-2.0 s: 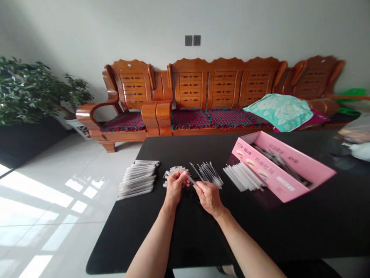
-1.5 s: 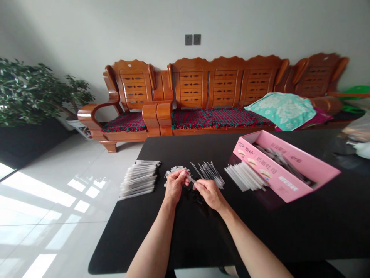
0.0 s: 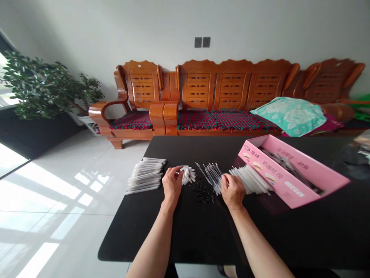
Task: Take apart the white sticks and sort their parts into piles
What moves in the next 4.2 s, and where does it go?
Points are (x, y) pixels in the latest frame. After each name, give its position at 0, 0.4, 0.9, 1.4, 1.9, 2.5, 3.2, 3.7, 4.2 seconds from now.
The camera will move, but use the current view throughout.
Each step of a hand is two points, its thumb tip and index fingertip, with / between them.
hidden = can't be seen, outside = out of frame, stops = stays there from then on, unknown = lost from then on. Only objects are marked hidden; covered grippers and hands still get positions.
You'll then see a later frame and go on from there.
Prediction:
translucent white pen barrel: hidden hidden (144, 187) (150, 190) (172, 180) (199, 168) (191, 170) stops
left hand: (182, 171)/(182, 168) (154, 175)/(156, 170) (154, 189)/(156, 188) (165, 188)/(166, 190) (188, 178)/(188, 179) (197, 172)/(197, 174) (195, 169)/(196, 173) stops
right hand: (224, 176)/(223, 175) (224, 176)/(222, 176) (223, 176)/(221, 176) (222, 177)/(220, 176) (215, 179)/(212, 178) (214, 180)/(211, 178) (206, 183)/(204, 183) stops

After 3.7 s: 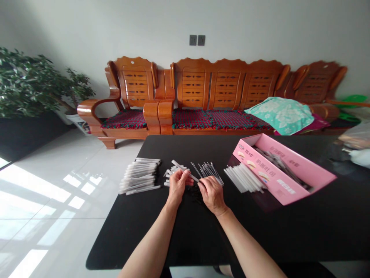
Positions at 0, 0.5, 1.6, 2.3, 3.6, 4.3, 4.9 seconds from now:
translucent white pen barrel: (186, 171) (186, 171) (185, 172) (183, 171) (196, 181) (195, 183) (250, 176)
small white end cap: hidden hidden hidden hidden hidden (185, 175) (180, 167)
left hand: (189, 170)/(190, 174) (189, 170)/(190, 174) (187, 170)/(188, 173) (186, 170)/(187, 174) (190, 173)/(193, 173) (186, 172)/(188, 173) (183, 171)/(182, 168)
right hand: (200, 184)/(199, 183) (201, 183)/(199, 184) (201, 183)/(200, 185) (200, 185)/(199, 184) (200, 185)/(197, 188) (197, 180)/(191, 189) (243, 173)/(243, 172)

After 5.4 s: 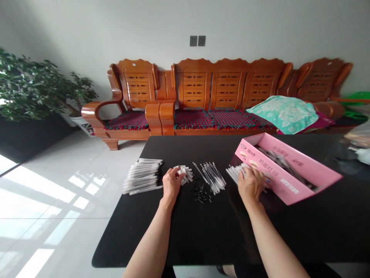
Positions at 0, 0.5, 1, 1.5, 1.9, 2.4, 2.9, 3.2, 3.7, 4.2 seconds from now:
translucent white pen barrel: (146, 190) (145, 189) (181, 181) (193, 171) (187, 174) stops
left hand: (185, 173)/(183, 169) (160, 187)/(164, 184) (190, 182)/(195, 182) (191, 174)/(192, 174) (187, 171)/(190, 174) stops
right hand: (240, 170)/(240, 170) (226, 175)/(225, 174) (204, 185)/(202, 185) (207, 183)/(204, 183) (202, 185)/(200, 188) stops

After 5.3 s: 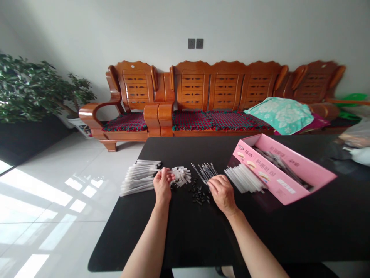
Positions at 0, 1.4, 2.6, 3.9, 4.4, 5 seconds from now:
translucent white pen barrel: (162, 172) (195, 182) (247, 176) (241, 177) hidden hidden
small white end cap: hidden (186, 175) (176, 172) (173, 172) hidden hidden
left hand: (167, 167)/(170, 170) (190, 175)/(193, 175) (181, 174)/(178, 173) (175, 173)/(174, 173) (151, 180)/(153, 179) (148, 188)/(149, 187)
right hand: (212, 182)/(209, 184) (199, 188)/(197, 190) (242, 175)/(242, 175) (238, 177)/(237, 178) (238, 177)/(237, 178) (234, 177)/(232, 178)

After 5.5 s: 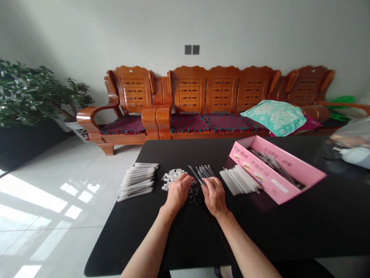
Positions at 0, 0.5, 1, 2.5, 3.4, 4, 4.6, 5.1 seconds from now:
translucent white pen barrel: (178, 182) (187, 175) (184, 178) stops
left hand: (191, 182)/(196, 181) (188, 176)/(190, 179) (184, 175)/(187, 177) stops
right hand: (203, 186)/(201, 180) (203, 186)/(199, 186) (199, 188)/(197, 190) stops

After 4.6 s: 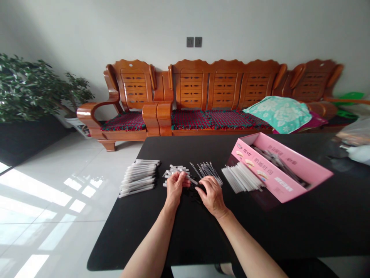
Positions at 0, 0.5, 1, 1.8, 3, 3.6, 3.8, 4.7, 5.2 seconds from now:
translucent white pen barrel: (184, 175) (184, 175) (183, 175) (172, 172) (194, 178) (195, 184) (196, 185) (192, 183) (192, 183)
left hand: (186, 172)/(187, 176) (186, 172)/(187, 176) (185, 172)/(186, 176) (176, 170)/(178, 172) (193, 178)/(194, 177) (192, 178)/(192, 176) (190, 177)/(189, 180) (184, 174)/(184, 178) (179, 172)/(179, 177)
right hand: (199, 186)/(197, 185) (199, 185)/(197, 186) (199, 186)/(196, 185) (199, 188)/(198, 187) (200, 185)/(197, 179) (199, 188)/(197, 193) stops

